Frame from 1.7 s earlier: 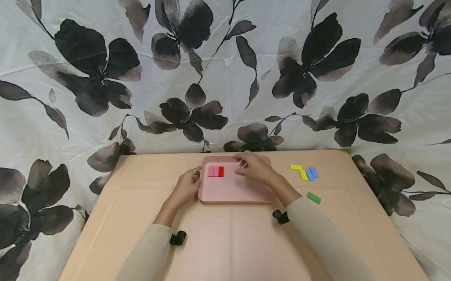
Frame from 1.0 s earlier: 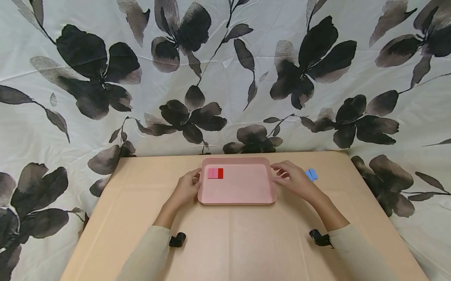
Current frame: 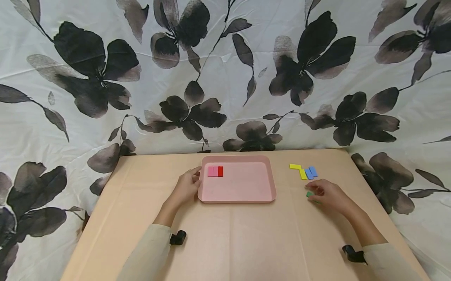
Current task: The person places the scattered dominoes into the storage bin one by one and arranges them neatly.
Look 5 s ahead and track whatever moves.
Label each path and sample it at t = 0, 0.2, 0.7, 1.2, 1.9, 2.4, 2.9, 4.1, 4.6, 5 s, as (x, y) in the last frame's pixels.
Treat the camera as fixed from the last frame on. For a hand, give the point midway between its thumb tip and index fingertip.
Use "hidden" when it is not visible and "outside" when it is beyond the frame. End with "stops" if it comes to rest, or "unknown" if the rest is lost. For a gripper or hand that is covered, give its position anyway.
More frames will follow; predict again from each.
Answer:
green domino: (311, 194) (311, 195) (309, 195) (310, 193) (305, 189) (293, 183) (281, 173) (240, 165) (230, 167) (227, 169)
right hand: (307, 194) (309, 196) (307, 196) (308, 196) (303, 192) (292, 185) (279, 175) (237, 167) (227, 169) (223, 171)

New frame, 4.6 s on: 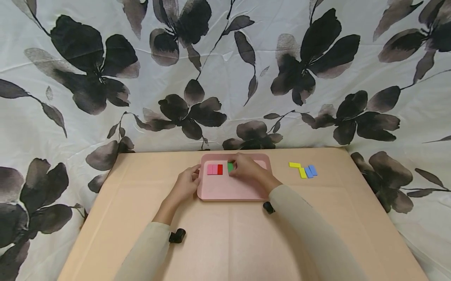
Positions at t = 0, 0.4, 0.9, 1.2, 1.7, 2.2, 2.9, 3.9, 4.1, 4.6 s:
right hand: (227, 169) (223, 172) (222, 172) (222, 172) (222, 171) (222, 171) (225, 170) (272, 158) (283, 160) (292, 163)

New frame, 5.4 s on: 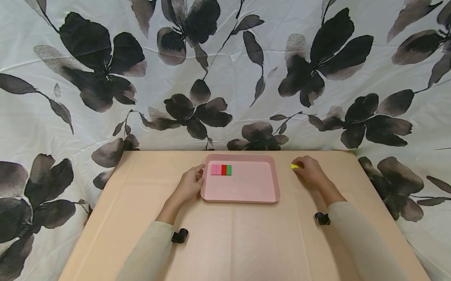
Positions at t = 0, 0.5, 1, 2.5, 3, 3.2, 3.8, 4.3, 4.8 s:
yellow domino: (295, 166) (290, 165) (287, 169) (286, 170) (276, 164) (271, 164) (250, 165) (240, 167) (236, 169)
right hand: (294, 167) (287, 166) (285, 171) (285, 171) (273, 166) (268, 166) (247, 166) (237, 170) (233, 171)

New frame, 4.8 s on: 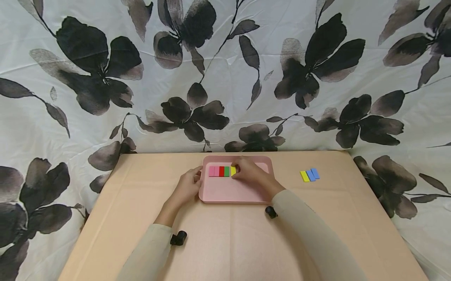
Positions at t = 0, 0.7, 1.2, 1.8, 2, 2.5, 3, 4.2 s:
right hand: (230, 173) (229, 173) (229, 173) (229, 174) (229, 174) (233, 170) (247, 162) (300, 173)

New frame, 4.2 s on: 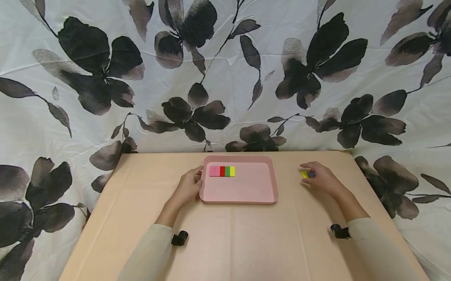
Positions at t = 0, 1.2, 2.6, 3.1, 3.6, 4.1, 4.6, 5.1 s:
yellow domino: (305, 175) (303, 173) (275, 175) (259, 174) (247, 176) (241, 178) (239, 174) (240, 165)
right hand: (301, 174) (302, 174) (273, 178) (256, 177) (245, 178) (238, 180) (236, 177) (237, 167)

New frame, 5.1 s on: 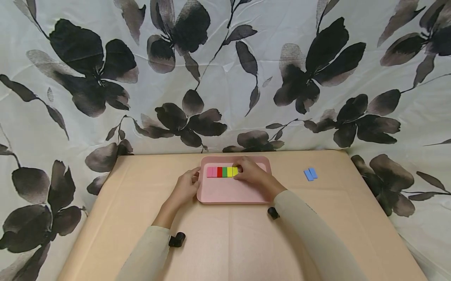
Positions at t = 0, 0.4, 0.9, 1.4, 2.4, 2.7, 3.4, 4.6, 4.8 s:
blue domino: (308, 175) (308, 175) (308, 175) (308, 175) (308, 175) (308, 175) (308, 175) (310, 183) (309, 185)
right hand: (232, 174) (232, 174) (231, 176) (231, 179) (255, 175) (270, 174) (307, 178) (309, 184) (308, 184)

